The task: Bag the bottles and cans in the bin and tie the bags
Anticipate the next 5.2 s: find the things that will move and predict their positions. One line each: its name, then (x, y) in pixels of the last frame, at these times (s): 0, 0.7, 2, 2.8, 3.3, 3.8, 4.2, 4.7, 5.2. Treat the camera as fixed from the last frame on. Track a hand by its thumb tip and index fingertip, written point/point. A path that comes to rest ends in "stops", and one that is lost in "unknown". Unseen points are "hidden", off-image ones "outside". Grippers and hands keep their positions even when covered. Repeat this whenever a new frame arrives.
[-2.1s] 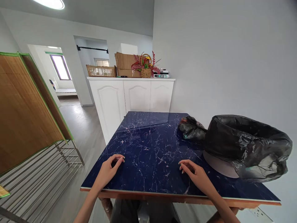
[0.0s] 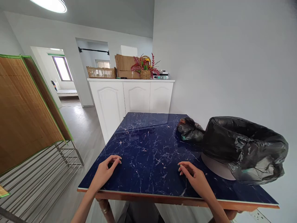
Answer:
small black plastic bag: (191, 131) (191, 131) (182, 133) (157, 145) (157, 150) (156, 150) (154, 152) (145, 152) (148, 159)
left hand: (120, 159)/(121, 160) (120, 159)/(121, 160) (119, 159)/(121, 161) (149, 149)/(150, 144) (140, 147)/(144, 141) (146, 148)/(145, 148) (126, 140)/(128, 139) (112, 141)/(120, 144) (106, 166)/(116, 163)
right hand: (181, 167)/(178, 166) (182, 167)/(178, 166) (167, 146)/(169, 142) (161, 147)/(156, 144) (168, 140)/(167, 135) (168, 143)/(167, 144) (184, 129)/(182, 131) (145, 149)/(140, 145) (172, 173)/(165, 158)

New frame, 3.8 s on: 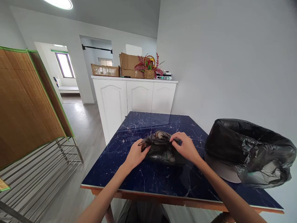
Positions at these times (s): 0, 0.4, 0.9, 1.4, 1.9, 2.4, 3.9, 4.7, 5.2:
small black plastic bag: (161, 149) (160, 150) (153, 149) (155, 156) (160, 156) (165, 157) (163, 162) (164, 162) (169, 164)
clear water bottle with teal cap: hidden (160, 162) (162, 162) (164, 163) (164, 163) (164, 171) (122, 128) stops
left hand: (151, 146)/(149, 146) (131, 137)/(133, 137) (119, 137)/(126, 140) (114, 161)/(122, 160) (145, 168)/(148, 167) (142, 172)/(147, 155) (124, 117)/(121, 116) (160, 176)/(168, 172) (160, 162)/(159, 147)
right hand: (173, 142)/(172, 143) (190, 128)/(188, 130) (151, 147)/(145, 143) (176, 172)/(169, 157) (177, 161)/(174, 158) (180, 178)/(178, 169) (181, 164)/(183, 172) (182, 166)/(178, 166) (180, 150)/(179, 151)

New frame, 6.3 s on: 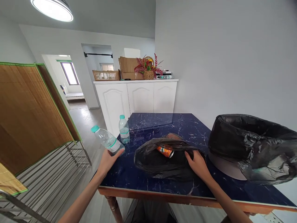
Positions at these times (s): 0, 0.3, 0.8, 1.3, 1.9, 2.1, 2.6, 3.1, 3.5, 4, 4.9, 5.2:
small black plastic bag: (167, 162) (167, 161) (167, 161) (170, 161) (175, 161) (174, 161) (174, 158) (170, 159) (168, 159) (170, 158) (176, 156) (176, 156)
clear water bottle with teal cap: (108, 140) (114, 139) (118, 136) (121, 134) stops
orange soda can: (166, 151) (166, 151) (166, 151) (166, 151) (166, 149) (166, 148) (157, 142) (111, 153) (108, 153) (112, 146) (115, 147) (115, 147)
orange soda can: hidden hidden hidden hidden hidden hidden hidden hidden hidden (178, 142) (168, 164) (160, 173)
left hand: (124, 148)/(120, 144) (123, 148)/(116, 144) (124, 147)/(115, 140) (156, 162)/(161, 158) (162, 155)/(170, 145) (162, 155)/(171, 144) (159, 148)/(156, 132) (118, 152)/(110, 147) (116, 151)/(106, 147) (119, 145)/(109, 140) (150, 174)/(151, 160) (156, 184)/(159, 160)
right hand: (186, 152)/(187, 152) (187, 152)/(188, 152) (187, 151)/(190, 152) (184, 153)/(183, 151) (186, 152)/(184, 149) (186, 152)/(185, 149) (186, 153)/(185, 152) (184, 154)/(181, 152) (178, 149)/(177, 144) (176, 143)/(178, 135) (173, 156)/(168, 154) (168, 163)/(163, 165)

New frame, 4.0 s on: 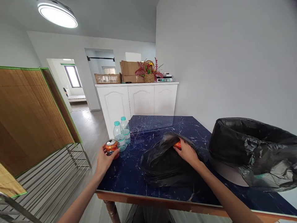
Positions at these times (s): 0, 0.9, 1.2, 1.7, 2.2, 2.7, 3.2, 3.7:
small black plastic bag: (169, 162) (175, 161) (175, 161) (174, 166) (176, 166) (177, 167) (176, 167) (179, 163)
orange soda can: (178, 145) (167, 168) (159, 178) (111, 182) (101, 168) (104, 165) (105, 161) (105, 161)
left hand: (119, 148)/(109, 143) (149, 179)/(149, 165) (155, 189)/(158, 164) (115, 188)/(111, 172) (107, 171)/(98, 160) (110, 166)/(100, 151) (115, 167)/(95, 152) (157, 177)/(162, 172)
right hand: (176, 146)/(178, 138) (173, 160)/(168, 158) (167, 168)/(162, 170) (172, 169)/(170, 172) (172, 173)/(169, 171) (172, 173)/(170, 171) (172, 173)/(170, 173) (172, 171)/(169, 168)

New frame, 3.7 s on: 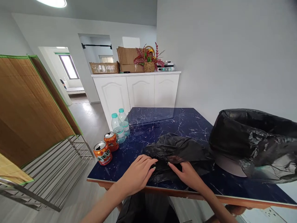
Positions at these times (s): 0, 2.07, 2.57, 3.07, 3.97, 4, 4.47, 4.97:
small black plastic bag: (177, 156) hidden (175, 156) (176, 156) (160, 151) (160, 151) (158, 153) (160, 151)

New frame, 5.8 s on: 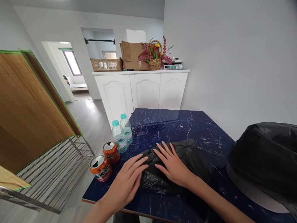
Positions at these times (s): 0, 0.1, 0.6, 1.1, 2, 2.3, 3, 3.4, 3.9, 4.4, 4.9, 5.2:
small black plastic bag: (171, 167) (169, 167) (165, 166) (159, 179) (168, 180) (171, 179) (176, 185) (164, 176) (170, 171) (168, 170) (170, 170) (170, 171)
left hand: (140, 176)/(149, 165) (144, 181)/(154, 168) (135, 194)/(142, 172) (123, 204)/(132, 195) (168, 191)/(172, 171) (167, 189)/(169, 171) (158, 181)/(156, 183) (156, 164)/(158, 153) (167, 176)/(168, 160) (162, 175)/(164, 160) (171, 175)/(172, 160) (168, 175)/(169, 160)
right hand: (156, 165)/(153, 149) (155, 162)/(152, 148) (167, 151)/(164, 141) (156, 222)/(147, 182) (172, 176)/(179, 153) (164, 199)/(166, 170) (194, 184)/(187, 176) (171, 180)/(166, 165) (174, 174)/(171, 160) stops

